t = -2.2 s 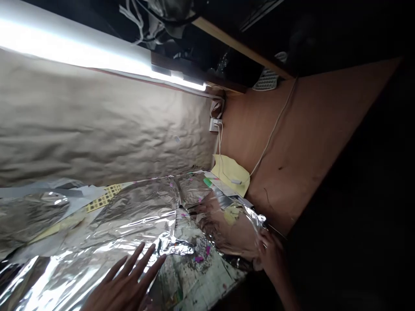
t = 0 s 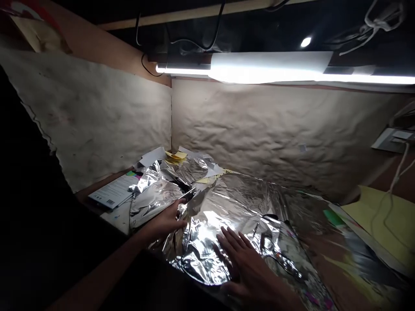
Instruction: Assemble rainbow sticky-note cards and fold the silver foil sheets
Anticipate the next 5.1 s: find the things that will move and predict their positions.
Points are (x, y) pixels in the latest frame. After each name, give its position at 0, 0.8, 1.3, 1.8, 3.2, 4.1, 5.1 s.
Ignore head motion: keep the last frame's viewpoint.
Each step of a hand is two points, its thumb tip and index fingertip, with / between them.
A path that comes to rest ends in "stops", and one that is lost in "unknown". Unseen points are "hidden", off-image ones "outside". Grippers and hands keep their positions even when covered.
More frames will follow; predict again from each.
silver foil sheet: (227, 229) (252, 149) (242, 247) (236, 254) (254, 186) (248, 248) (242, 271)
left hand: (191, 221)/(188, 199) (222, 117)/(211, 109) (182, 259)/(173, 223) (206, 261)/(212, 261) (227, 169)/(205, 144) (216, 250)/(219, 237) (209, 275)/(222, 260)
right hand: (222, 293)/(216, 239) (305, 98)/(283, 101) (259, 310)/(250, 297) unknown

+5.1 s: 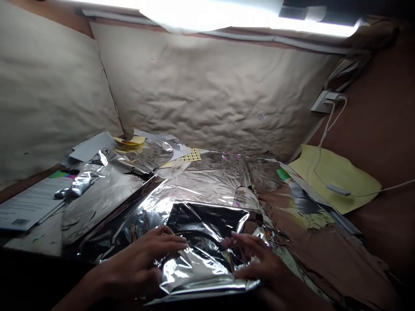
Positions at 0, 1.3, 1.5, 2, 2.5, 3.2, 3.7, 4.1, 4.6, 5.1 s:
silver foil sheet: (206, 249) (212, 224) (211, 227) (208, 234) (190, 265) (193, 251) (192, 241) (195, 228) (200, 226) (211, 247)
left hand: (164, 274)/(186, 246) (202, 235)/(199, 207) unknown
right hand: (249, 276)/(237, 273) (240, 214)/(241, 202) (235, 220)/(234, 202) (224, 237)/(221, 215) (247, 285)/(227, 265) (210, 279)/(189, 265) (208, 254)/(202, 263) (211, 245)/(209, 237) (219, 238)/(228, 214) outside/(217, 253)

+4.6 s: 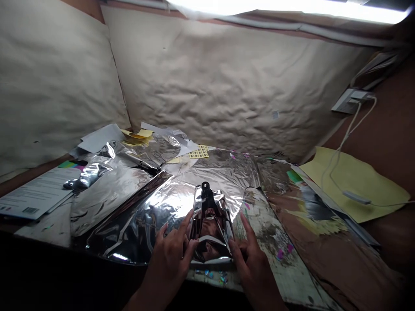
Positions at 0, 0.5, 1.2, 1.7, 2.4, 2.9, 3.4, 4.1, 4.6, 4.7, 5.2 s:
silver foil sheet: (211, 226) (223, 249) (224, 247) (224, 219) (223, 223) (218, 220) (220, 218) (223, 222) stops
white card packet with rainbow stripe: (310, 195) (310, 195) (310, 195) (310, 195) (310, 195) (310, 195) (310, 195) (308, 194) (308, 193) (302, 190) (242, 185)
left hand: (193, 239)/(193, 212) (203, 261)/(215, 248) (202, 268)/(215, 250) (210, 219)/(207, 199) (223, 229)/(218, 203) (219, 229)/(219, 203) (218, 224)/(219, 204) (220, 223)/(226, 201) (222, 214)/(224, 190) (220, 212)/(222, 189) (215, 183)/(223, 162)
right hand: (230, 240)/(239, 215) outside/(228, 256) (239, 266)/(226, 241) (236, 218)/(236, 231) (233, 215)/(235, 216) (218, 229)/(219, 204) (219, 230)/(221, 205) (291, 176)/(295, 170) (292, 167)/(296, 163) (296, 164)/(298, 162) (258, 175)/(256, 170)

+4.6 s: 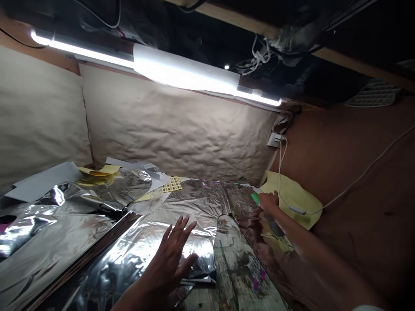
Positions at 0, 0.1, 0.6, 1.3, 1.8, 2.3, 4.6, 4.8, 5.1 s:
silver foil sheet: (196, 262) (196, 262) (196, 262) (196, 262) (196, 262) (196, 262) hidden (242, 274) (227, 251)
white card packet with rainbow stripe: (268, 213) (263, 211) (211, 215) (181, 203) (189, 208) (189, 221) (184, 225) (189, 236) (184, 249)
left hand: (195, 252)/(196, 223) (193, 249)/(194, 223) (187, 217)/(192, 195) (176, 216)/(192, 199) (190, 227)/(207, 213) (188, 256)/(213, 208) (177, 256)/(186, 204) (179, 272)/(193, 213) (181, 285)/(199, 220)
right hand: (253, 191)/(255, 187) (254, 188)/(256, 186) (223, 204)/(221, 199) (218, 209)/(210, 208) (214, 215)/(209, 209) (213, 226)/(202, 223) unknown

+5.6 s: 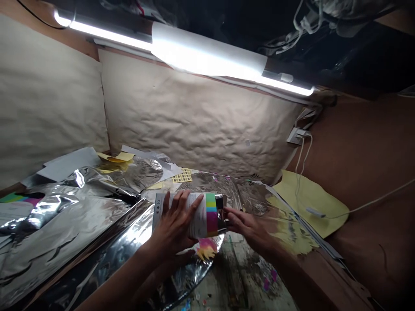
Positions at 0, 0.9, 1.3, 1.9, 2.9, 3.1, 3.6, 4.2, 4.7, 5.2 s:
white card packet with rainbow stripe: (186, 215) (216, 202) (197, 257) (201, 271) (202, 285) (203, 289) (201, 292) (205, 296) (205, 286) (195, 270)
left hand: (196, 235)/(203, 196) (196, 211)/(190, 186) (198, 215)/(198, 204) (193, 229)/(187, 225) (187, 234)/(201, 236) (193, 244)/(207, 244) (194, 258)/(206, 257) (193, 254)/(199, 249) (202, 254)/(198, 235) (201, 232)/(193, 231)
right hand: (228, 214)/(218, 210) (217, 208)/(236, 167) (207, 221)/(201, 196) (205, 231)/(207, 226) (207, 254)/(204, 244) (207, 258)/(207, 255) (208, 257)/(209, 257) (207, 257)/(207, 260) (206, 250)/(209, 240) (205, 228)/(201, 224)

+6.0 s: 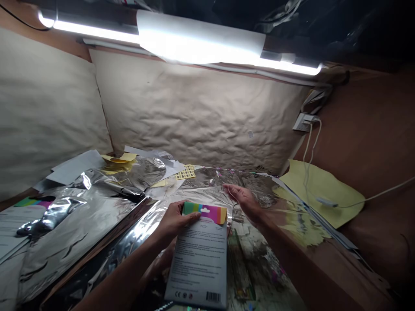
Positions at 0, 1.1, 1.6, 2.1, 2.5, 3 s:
white card packet with rainbow stripe: (200, 255) outside outside outside stops
silver foil sheet: (71, 225) (71, 225) (71, 225) (72, 230) (61, 224) (75, 233)
left hand: (204, 213)/(199, 213) outside (29, 207)/(22, 203) (53, 192)/(48, 194) (53, 175)/(49, 180) (127, 215)/(139, 214)
right hand: (225, 189)/(219, 190) (223, 204)/(222, 194) (215, 209)/(217, 199) (218, 212)/(217, 201) (210, 209)/(209, 197) (137, 160)/(145, 165)

